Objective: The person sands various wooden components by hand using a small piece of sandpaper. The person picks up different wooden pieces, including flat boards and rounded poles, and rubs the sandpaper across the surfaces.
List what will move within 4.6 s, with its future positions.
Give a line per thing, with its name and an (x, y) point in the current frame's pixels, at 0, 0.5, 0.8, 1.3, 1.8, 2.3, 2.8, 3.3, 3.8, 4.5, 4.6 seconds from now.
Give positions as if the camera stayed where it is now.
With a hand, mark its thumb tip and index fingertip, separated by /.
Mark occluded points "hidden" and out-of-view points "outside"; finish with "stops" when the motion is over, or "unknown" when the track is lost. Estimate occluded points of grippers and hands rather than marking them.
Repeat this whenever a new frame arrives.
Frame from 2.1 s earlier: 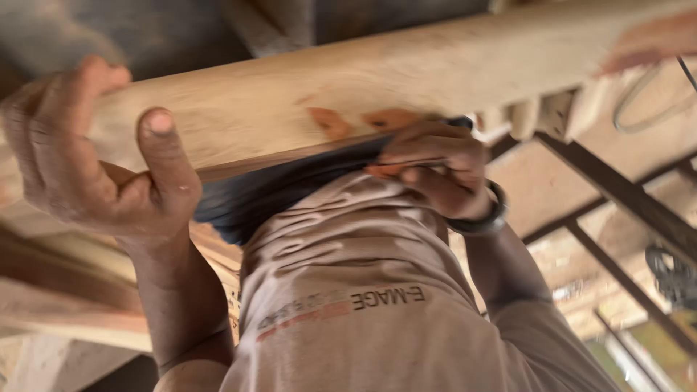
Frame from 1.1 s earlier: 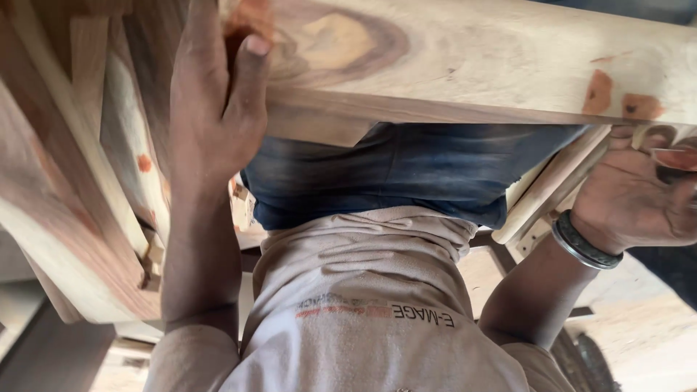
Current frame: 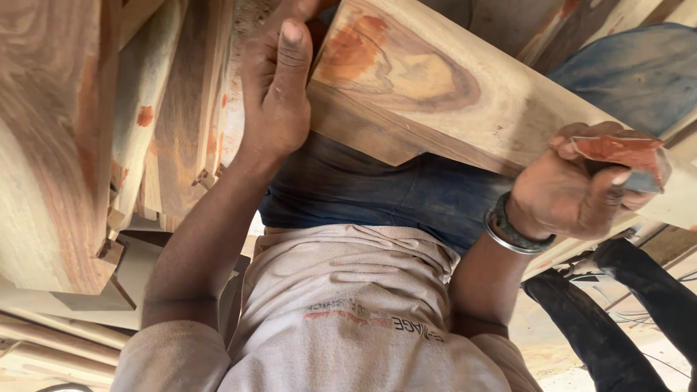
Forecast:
tapered wooden board with rounded edge: (523, 118) (534, 119) (531, 111) (580, 130) (574, 171) (591, 192) (596, 179) (573, 183) (555, 189) (581, 180) (582, 181)
small orange and gray sandpaper piece: (623, 159) (634, 147) (644, 143) (627, 134) (639, 165) (630, 156) (621, 115) (588, 103) (589, 105) (601, 106) (604, 105)
left hand: (292, 30)/(332, 1) (280, 16)/(296, 59) (309, 6)/(317, 46) (341, 36)/(341, 22) (309, 94)/(367, 49) (340, 137)/(376, 55) (351, 41)/(377, 30) (359, 21)/(374, 51) (362, 44)/(372, 70) (372, 24)/(383, 58) (372, 22)/(389, 50)
right hand: (614, 174)/(630, 153) (629, 164)/(639, 145) (640, 157)/(643, 139) (655, 187)/(636, 155) (642, 180)/(636, 158) (630, 154)/(644, 124) (610, 111)/(626, 71) (595, 106)/(603, 73) (591, 114)/(603, 80) (605, 112)/(610, 79) (606, 109)/(611, 77)

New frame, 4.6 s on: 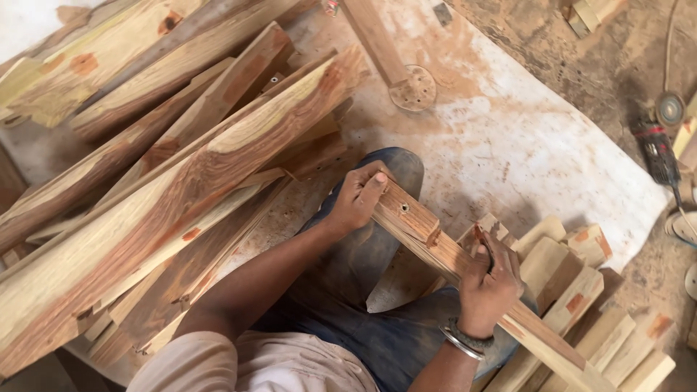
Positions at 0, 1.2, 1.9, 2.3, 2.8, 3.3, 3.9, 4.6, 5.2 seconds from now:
tapered wooden board with rounded edge: (477, 281) (482, 252) (488, 242) (484, 232) (477, 217) (483, 214) (484, 213) (483, 213) (477, 207)
small orange and gray sandpaper piece: (484, 245) (491, 235) (515, 211) (499, 227) (474, 250) (449, 244) (456, 231) (454, 233) (411, 193)
left hand: (383, 174)/(385, 192) (371, 164)/(394, 166) (383, 129)/(374, 146) unknown
right hand: (485, 247)/(484, 233) (490, 224)/(492, 214) (513, 207)/(511, 202) unknown

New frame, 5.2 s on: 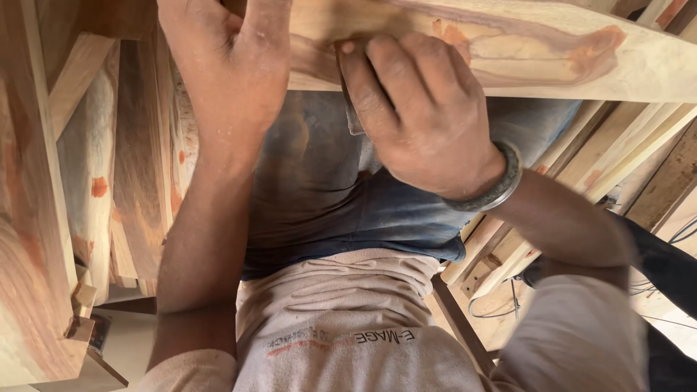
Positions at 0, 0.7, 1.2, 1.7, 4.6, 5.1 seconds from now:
tapered wooden board with rounded edge: (485, 49) (479, 48) (470, 44) (469, 91) hidden hidden
small orange and gray sandpaper piece: (347, 93) (341, 78) (438, 94) (525, 3) hidden hidden
left hand: outside/(252, 28) outside/(246, 13) outside/(232, 9) (212, 121)/(197, 98) unknown
right hand: (370, 76)/(365, 42) (377, 61)/(362, 40) (450, 89)/(435, 66) (527, 23)/outside unknown

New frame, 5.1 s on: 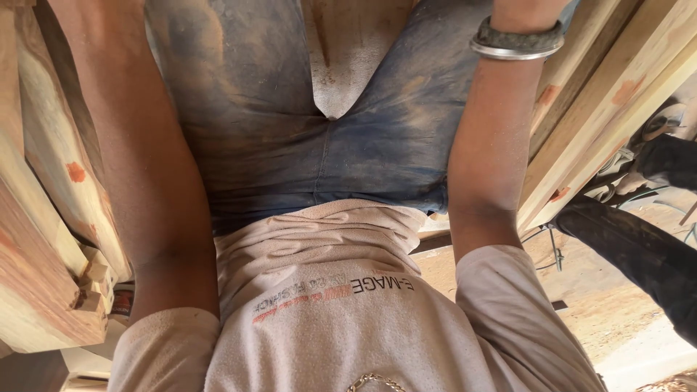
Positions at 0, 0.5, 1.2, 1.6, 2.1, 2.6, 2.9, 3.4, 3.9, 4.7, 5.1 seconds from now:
small orange and gray sandpaper piece: hidden (311, 16) (363, 26) (598, 4) outside outside outside (469, 136) (460, 151) (499, 164) (498, 165)

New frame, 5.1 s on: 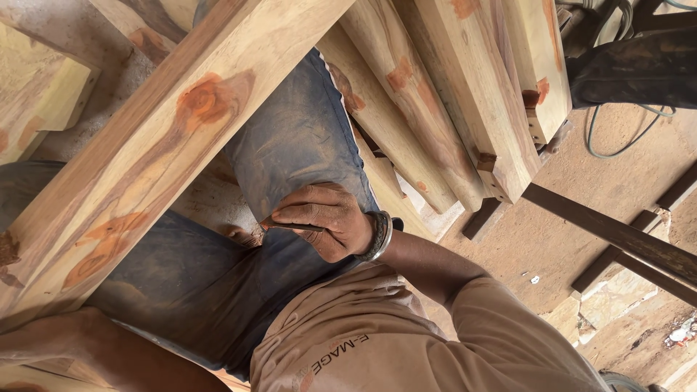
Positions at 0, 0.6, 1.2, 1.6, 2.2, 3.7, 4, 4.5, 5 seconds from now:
tapered wooden board with rounded edge: (153, 158) (186, 131) (190, 122) (165, 163) (231, 239) (171, 247) (152, 234) (131, 239) (158, 194)
small orange and gray sandpaper piece: (292, 225) (296, 223) (320, 141) outside (361, 78) hidden (225, 66) (221, 57) (248, 65)
left hand: outside outside (37, 306)/(18, 292) (167, 311)/(55, 312) (123, 366)/(90, 354) (66, 332)/(60, 323) outside/(31, 349) outside/(17, 343) outside/(22, 319)
right hand: (294, 226)/(277, 216) (295, 222)/(278, 216) (344, 137)/(317, 140) outside (373, 85)/(350, 57) (212, 125)/(182, 114) (230, 72)/(200, 53) (228, 64)/(204, 30) (253, 76)/(215, 49)

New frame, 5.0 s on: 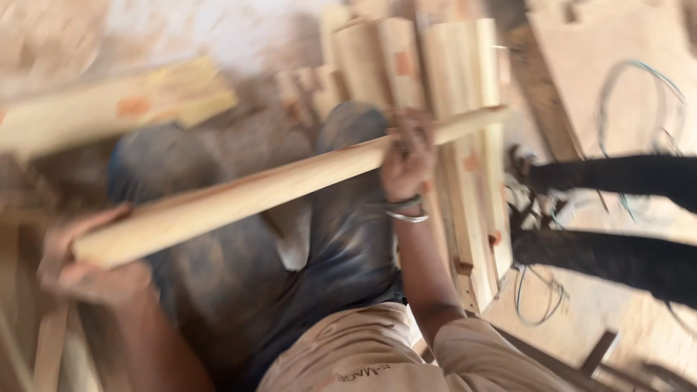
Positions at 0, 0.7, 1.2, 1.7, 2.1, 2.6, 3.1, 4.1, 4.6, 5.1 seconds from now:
tapered wooden board with rounded edge: (321, 172) (356, 155) (346, 143) (346, 145) (347, 156) (335, 159) (310, 166) (299, 177) (298, 169) (333, 158)
small orange and gray sandpaper piece: (405, 133) (407, 119) (401, 114) (396, 111) (414, 120) (404, 120) (407, 122) (419, 124) (403, 133) (385, 143)
left hand: (72, 275)/(109, 218) (148, 189)/(180, 150) unknown
right hand: (399, 141)/(396, 116) (405, 123)/(414, 105) (397, 120)/(408, 101) (394, 119)/(402, 98) (412, 125)/(417, 107) (407, 124)/(409, 105) (400, 122)/(404, 106) (410, 121)/(401, 121) (412, 148)/(401, 115) (384, 140)/(390, 122)

